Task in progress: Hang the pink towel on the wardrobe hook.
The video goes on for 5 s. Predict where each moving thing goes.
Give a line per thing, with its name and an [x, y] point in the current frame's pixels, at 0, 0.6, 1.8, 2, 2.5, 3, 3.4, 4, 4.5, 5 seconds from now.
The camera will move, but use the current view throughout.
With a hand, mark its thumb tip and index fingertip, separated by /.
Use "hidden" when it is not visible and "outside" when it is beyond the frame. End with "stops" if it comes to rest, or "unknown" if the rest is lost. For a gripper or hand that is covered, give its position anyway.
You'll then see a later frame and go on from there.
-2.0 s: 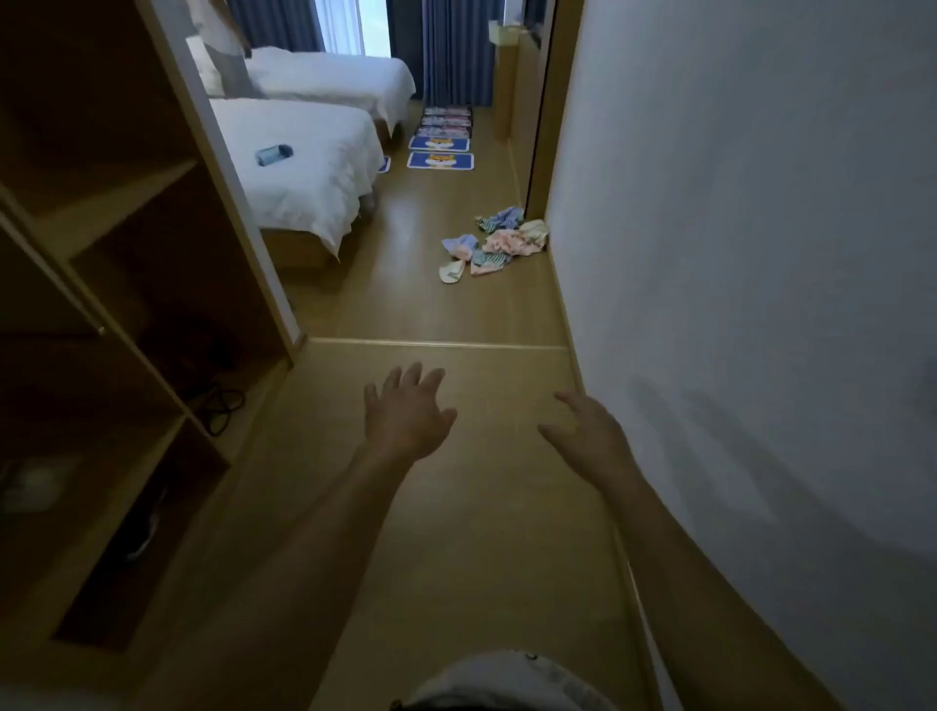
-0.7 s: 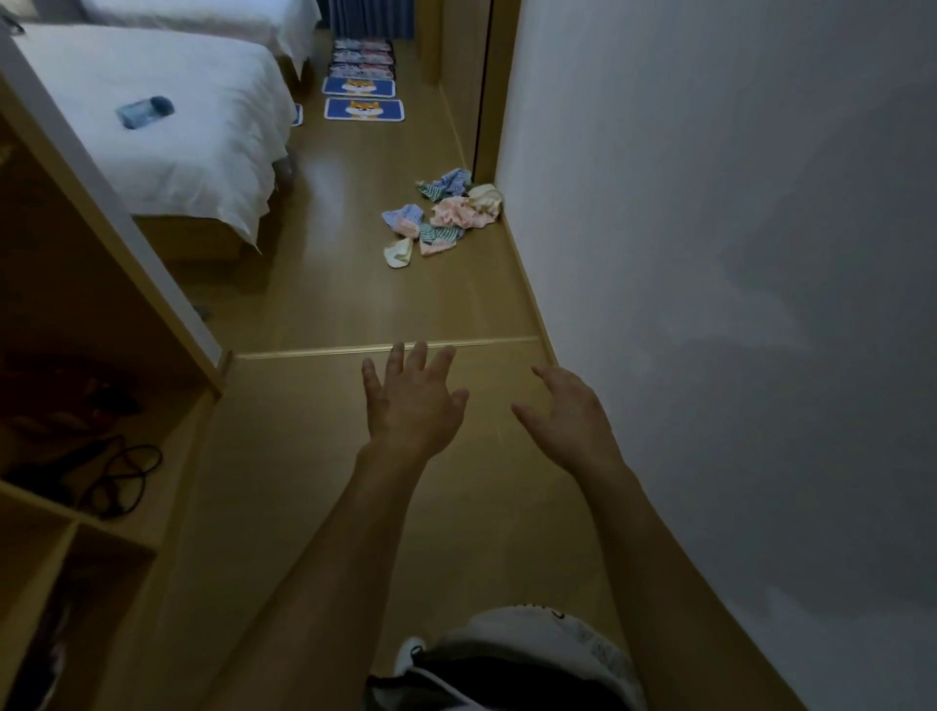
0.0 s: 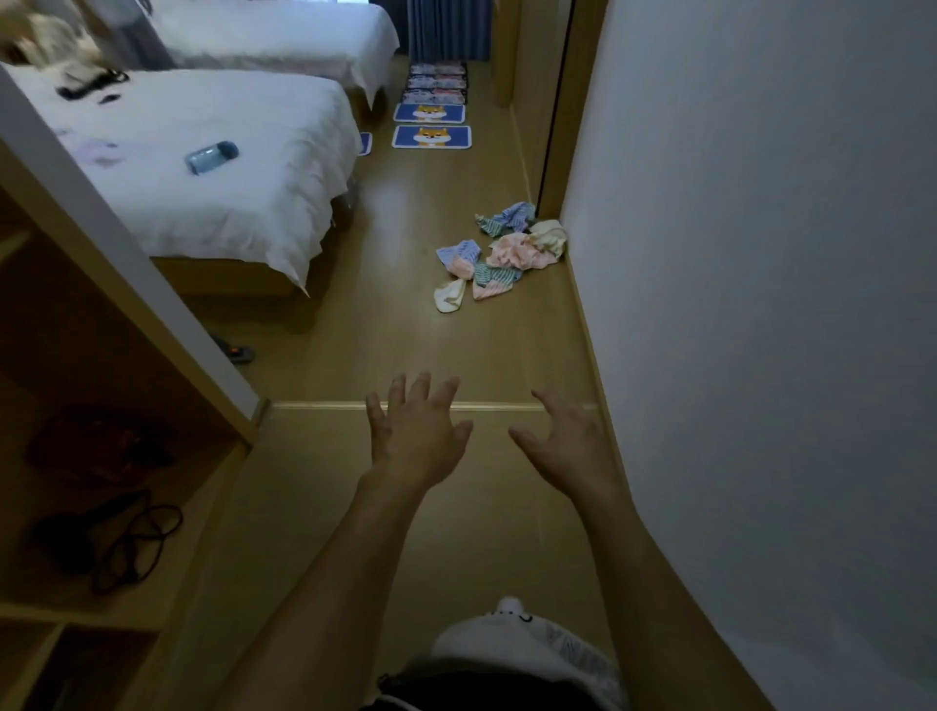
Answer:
pink striped towel: [490, 289] [490, 289] [490, 289] [490, 289] [490, 289] [490, 289] [490, 289] [490, 289] [488, 291] [491, 258]
left hand: [470, 412]/[455, 367] [526, 298]/[513, 272] [496, 153]/[489, 139] [505, 138]/[496, 126] [507, 141]/[498, 130] [491, 154]/[485, 148] [486, 198]/[478, 193] [486, 270]/[478, 264] [485, 294]/[480, 293] [488, 246]/[487, 249]
right hand: [512, 421]/[536, 383] [554, 302]/[572, 280] [514, 155]/[525, 145] [523, 134]/[525, 128] [532, 141]/[532, 137] [516, 150]/[517, 149] [506, 192]/[508, 191] [496, 262]/[493, 259] [494, 280]/[488, 277] [492, 252]/[487, 246]

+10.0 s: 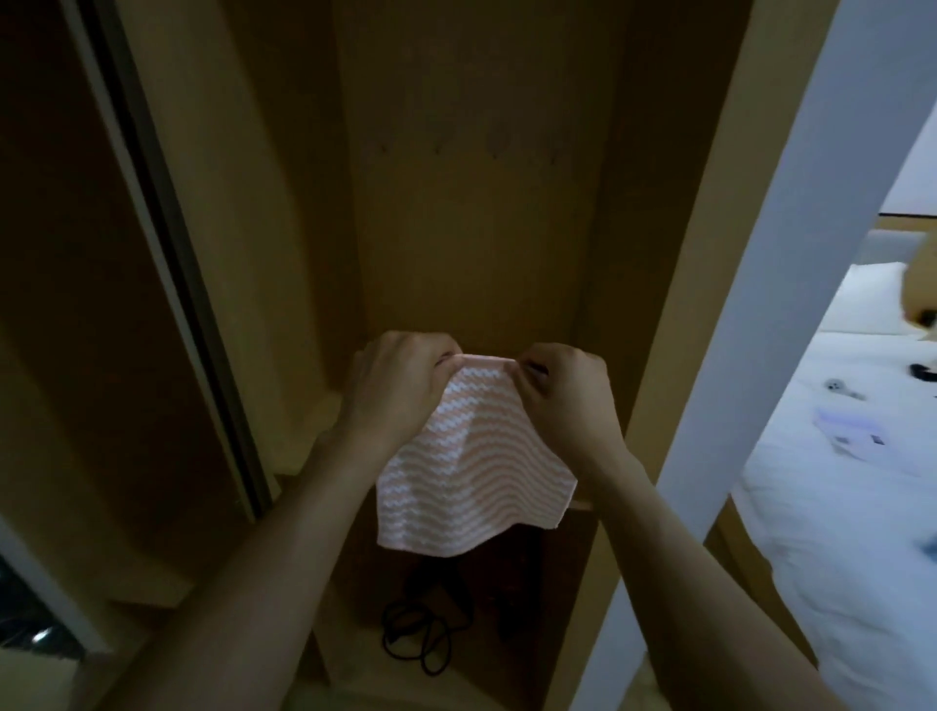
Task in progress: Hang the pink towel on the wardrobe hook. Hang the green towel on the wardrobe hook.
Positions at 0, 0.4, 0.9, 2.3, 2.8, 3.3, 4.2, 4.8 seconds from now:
pink striped towel: [471, 456] [451, 373] [480, 325] [539, 225] [537, 217] [541, 219] [541, 219] hidden
left hand: [463, 353]/[463, 357] [448, 287]/[448, 292] [480, 248]/[473, 264] [537, 157]/[529, 168] [509, 202]/[510, 210] [495, 246]/[494, 220] [485, 422]/[491, 378] outside
right hand: [516, 362]/[509, 373] [490, 304]/[487, 319] [518, 258]/[513, 271] [566, 168]/[570, 175] [552, 206]/[547, 222] [517, 251]/[536, 238] [502, 443]/[540, 419] outside

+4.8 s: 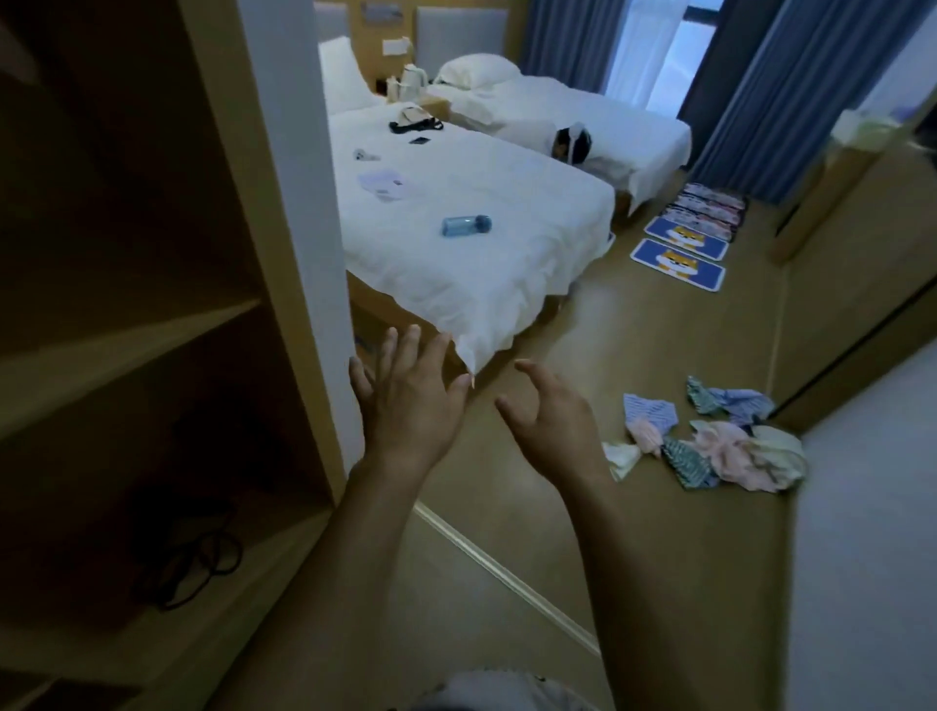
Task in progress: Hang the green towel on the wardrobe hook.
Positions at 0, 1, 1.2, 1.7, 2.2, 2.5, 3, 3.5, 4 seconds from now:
left hand: [467, 368]/[445, 324] [810, 396]/[807, 365] [813, 395]/[811, 368] [838, 392]/[833, 369] [849, 382]/[837, 364] [821, 380]/[809, 364] [772, 371]/[765, 361] [716, 427]/[711, 418] [693, 453]/[689, 436]
right hand: [497, 394]/[515, 362] [842, 431]/[875, 423] [839, 426]/[876, 425] [859, 418]/[886, 417] [881, 401]/[884, 397] [860, 390]/[861, 387] [799, 385]/[802, 387] [743, 434]/[742, 434] [715, 449]/[715, 447]

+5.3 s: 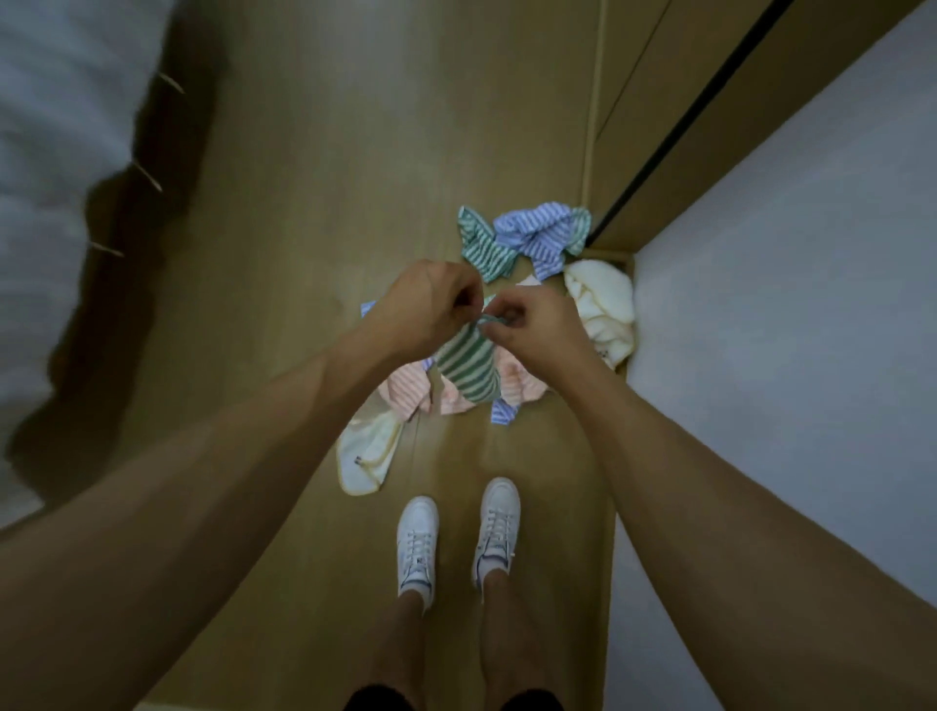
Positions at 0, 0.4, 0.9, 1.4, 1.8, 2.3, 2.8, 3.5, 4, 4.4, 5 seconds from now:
green striped towel: [468, 359] [470, 261] hidden hidden hidden hidden hidden hidden hidden hidden hidden
left hand: [464, 311]/[470, 307] [456, 37]/[435, 51] unknown
right hand: [482, 327]/[486, 319] [473, 69]/[483, 81] unknown

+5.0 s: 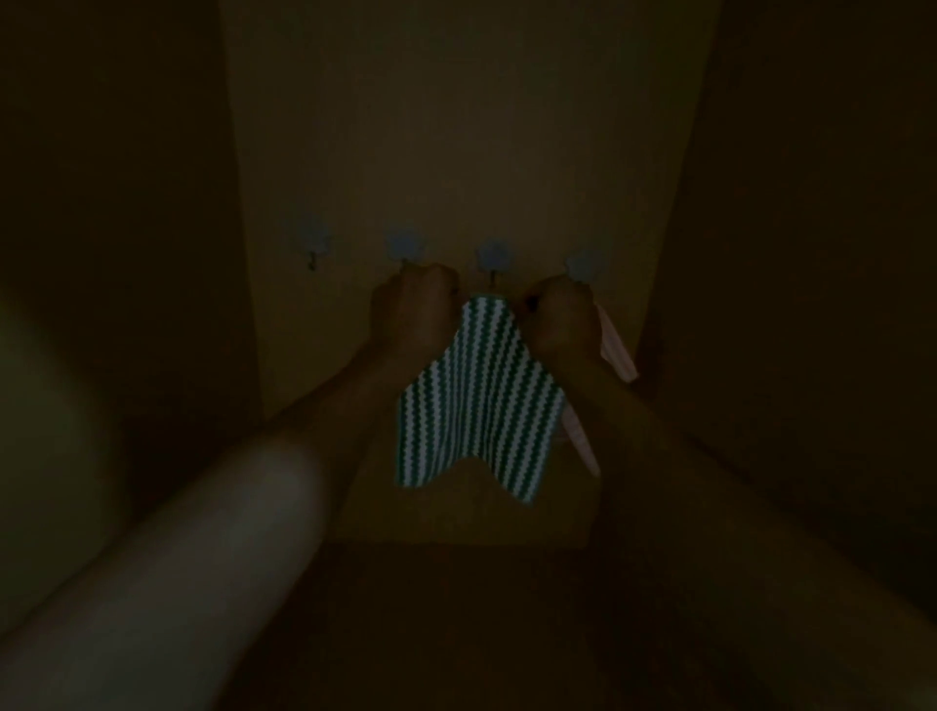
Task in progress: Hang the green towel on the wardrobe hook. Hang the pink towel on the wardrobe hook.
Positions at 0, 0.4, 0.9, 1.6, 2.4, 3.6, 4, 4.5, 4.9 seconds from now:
green striped towel: [479, 391] [491, 361] [482, 374] [474, 380] [474, 380] hidden hidden hidden hidden
left hand: [454, 289]/[438, 320] [461, 263]/[457, 277] [444, 323]/[447, 349] [426, 666]/[414, 562] unknown
right hand: [531, 300]/[537, 325] [537, 277]/[534, 287] [531, 349]/[525, 374] outside/[566, 631] unknown

